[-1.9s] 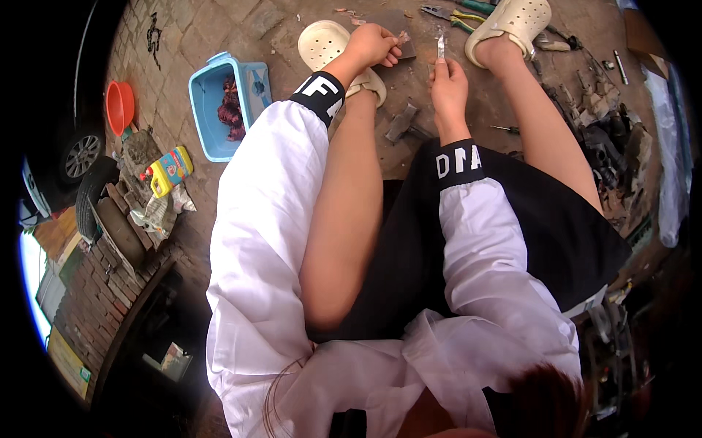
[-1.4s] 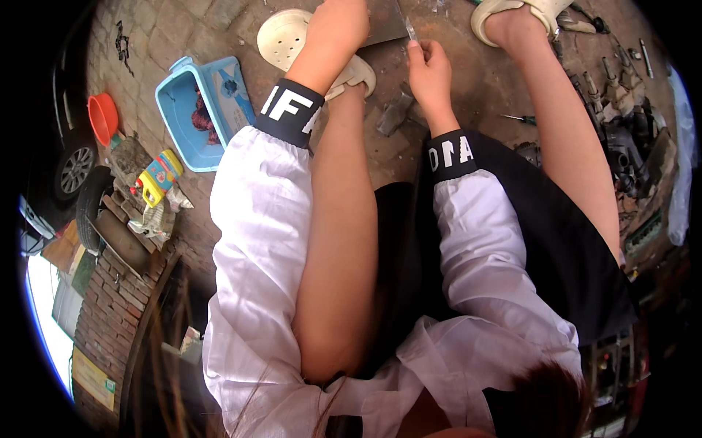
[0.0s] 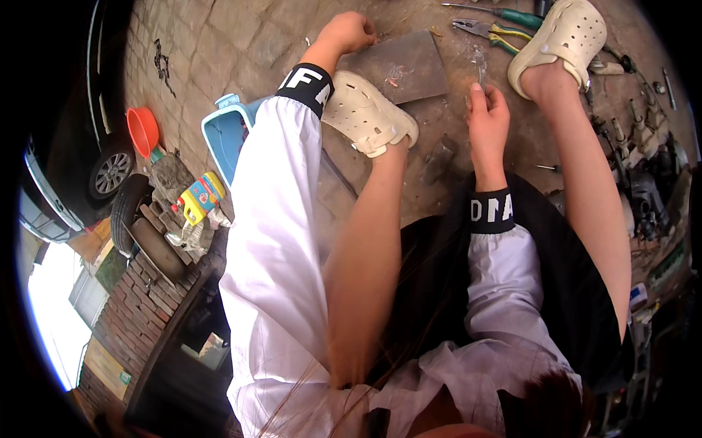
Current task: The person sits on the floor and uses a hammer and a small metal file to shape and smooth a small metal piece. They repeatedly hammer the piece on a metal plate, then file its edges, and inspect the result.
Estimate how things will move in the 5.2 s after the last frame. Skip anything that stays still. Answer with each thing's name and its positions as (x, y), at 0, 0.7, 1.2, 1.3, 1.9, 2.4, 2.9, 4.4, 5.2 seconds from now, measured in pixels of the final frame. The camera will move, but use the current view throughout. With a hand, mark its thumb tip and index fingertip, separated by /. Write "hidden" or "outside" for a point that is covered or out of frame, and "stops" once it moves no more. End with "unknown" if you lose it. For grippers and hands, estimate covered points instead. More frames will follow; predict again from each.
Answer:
small flat metal file: (482, 74) (480, 63) (445, 25) (447, 26) (466, 28) (460, 33) (435, 47) (442, 45) (441, 47)
small copper piece: hidden hidden hidden (392, 40) (396, 36) (392, 38) (359, 31) (365, 33) (372, 29)
left hand: (373, 41)/(368, 37) (390, 31)/(382, 33) (379, 14)/(376, 15) (376, 12)/(375, 13) (397, 37)/(388, 31) (389, 41)/(381, 35) (366, 55)/(355, 50) (366, 45)/(363, 42) (375, 33)/(365, 24)
right hand: (474, 84)/(470, 90) (474, 75)/(472, 82) (445, 38)/(452, 29) (447, 37)/(454, 30) (452, 34)/(453, 37) (445, 35)/(446, 40) (423, 52)/(426, 56) (429, 50)/(432, 54) (429, 50)/(431, 54)

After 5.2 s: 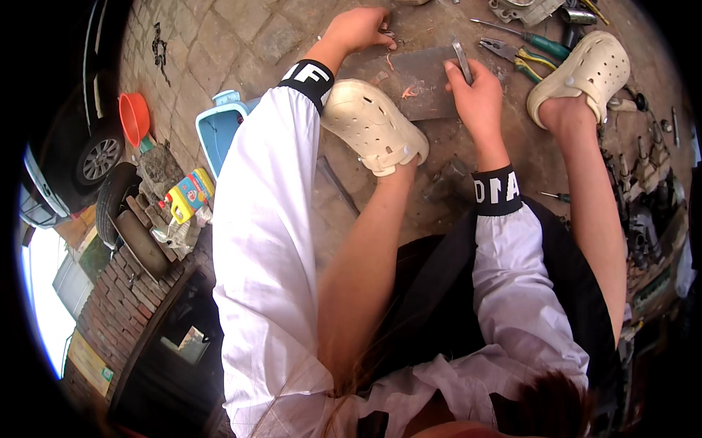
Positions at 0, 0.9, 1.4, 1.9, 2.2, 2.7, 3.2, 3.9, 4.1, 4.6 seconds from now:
small flat metal file: (463, 64) (448, 77) (480, 92) (489, 97) (477, 111) (507, 88) (499, 76) (484, 94) (483, 85) (476, 85)
small copper piece: (388, 34) (384, 70) (438, 82) (459, 95) (459, 97) (489, 87) (488, 85) (453, 95) (451, 90) (445, 90)
left hand: (390, 38)/(381, 28) (384, 71)/(386, 63) (438, 84)/(442, 72) (437, 87)/(425, 78) (451, 154)/(446, 146) (465, 155)/(469, 142) (464, 147)/(465, 134) (445, 160)/(447, 137) (444, 149)/(438, 131) (442, 194)/(433, 185)
right hand: (450, 65)/(451, 68) (437, 85)/(438, 87) (462, 91)/(456, 91) (468, 96)/(464, 95) (457, 103)/(455, 107) (491, 93)/(499, 95) (483, 89)/(500, 88) (460, 91)/(462, 94) (455, 88)/(461, 91) (449, 87)/(460, 91)

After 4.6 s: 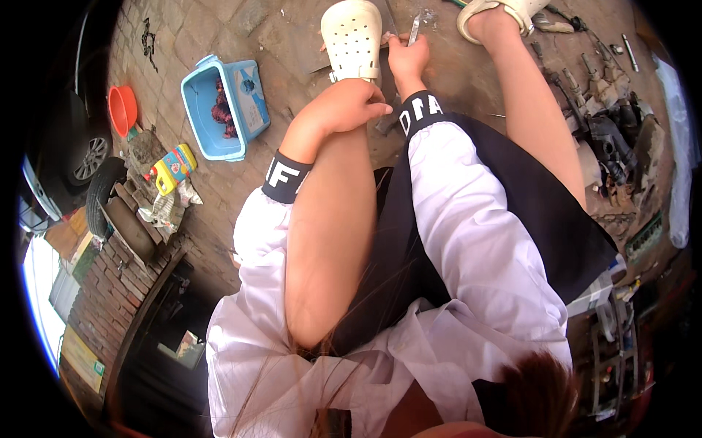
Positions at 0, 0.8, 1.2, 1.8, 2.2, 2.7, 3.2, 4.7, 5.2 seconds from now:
small flat metal file: (414, 32) (407, 36) (410, 39) (390, 52) (390, 51) (389, 51) (390, 51) (393, 50) (413, 52)
small copper piece: (386, 38) hidden hidden (396, 58) (394, 56) (394, 57) (394, 57) (398, 56) (414, 60)
left hand: (384, 111)/(377, 108) (379, 142)/(378, 131) (386, 122)/(381, 115) (398, 88)/(395, 64) (395, 88)/(397, 71) (400, 97)/(398, 71) (403, 102)/(401, 66) (401, 107)/(401, 67) (406, 109)/(412, 67)
right hand: (390, 36)/(401, 40) (384, 36)/(392, 45) (390, 36)/(397, 50) (394, 58)/(390, 69) (391, 56)/(387, 66) (393, 56)/(389, 67) (392, 56)/(388, 66) (396, 57)/(395, 63) (410, 59)/(407, 65)

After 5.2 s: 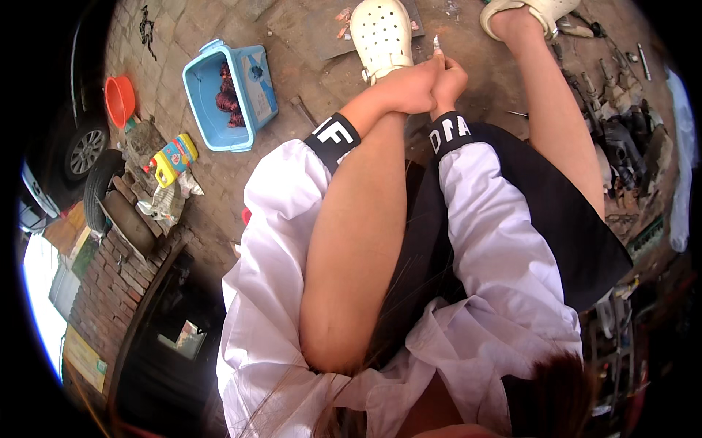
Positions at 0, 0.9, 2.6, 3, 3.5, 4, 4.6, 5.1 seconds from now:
small flat metal file: (435, 44) (414, 39) (415, 40) (419, 39) (429, 36) (417, 38) stops
small copper piece: (438, 53) (420, 47) (421, 46) (424, 47) (433, 45) (423, 44) stops
right hand: (432, 51)/(428, 57) (417, 45)/(411, 55) (417, 46)/(414, 55) (422, 46)/(419, 53) (430, 47)/(430, 54) (421, 42)/(419, 51) stops

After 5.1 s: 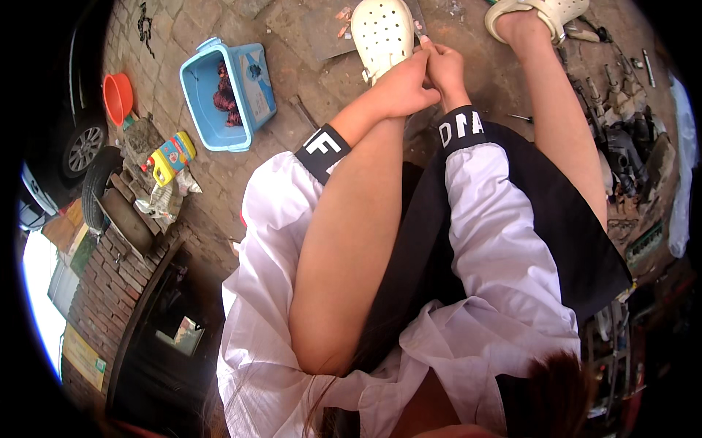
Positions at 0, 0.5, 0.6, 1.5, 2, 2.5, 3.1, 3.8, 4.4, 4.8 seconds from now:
small flat metal file: (419, 33) (423, 31) (440, 37) (420, 35) stops
small copper piece: (424, 39) (428, 40) (442, 46) (425, 41) stops
right hand: (422, 38)/(416, 48) (429, 40)/(425, 49) (434, 47)/(429, 56) (426, 40)/(422, 51) (426, 39)/(423, 52) (423, 39)/(421, 50) (422, 39)/(420, 51) (428, 42)/(425, 54) (423, 41)/(421, 54) (424, 41)/(419, 54)

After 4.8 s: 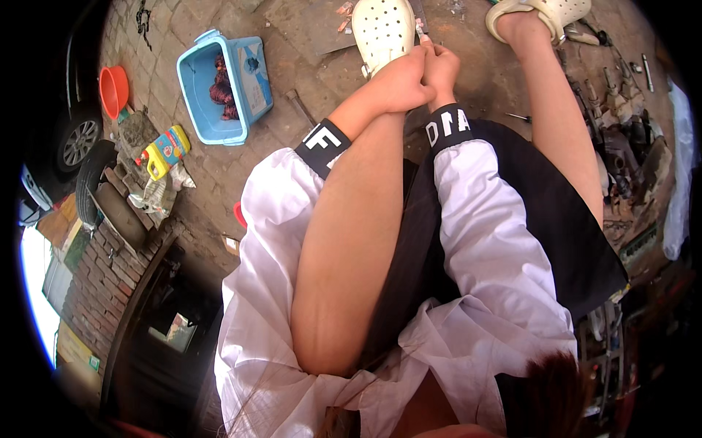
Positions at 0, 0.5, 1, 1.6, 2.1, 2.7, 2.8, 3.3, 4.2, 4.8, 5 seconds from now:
left hand: (429, 90)/(425, 53) (428, 91)/(423, 58) (426, 89)/(424, 55) (430, 89)/(425, 52) (427, 92)/(425, 58) (426, 90)/(423, 58) (426, 90)/(423, 57) (430, 95)/(421, 67) (429, 92)/(425, 57) stops

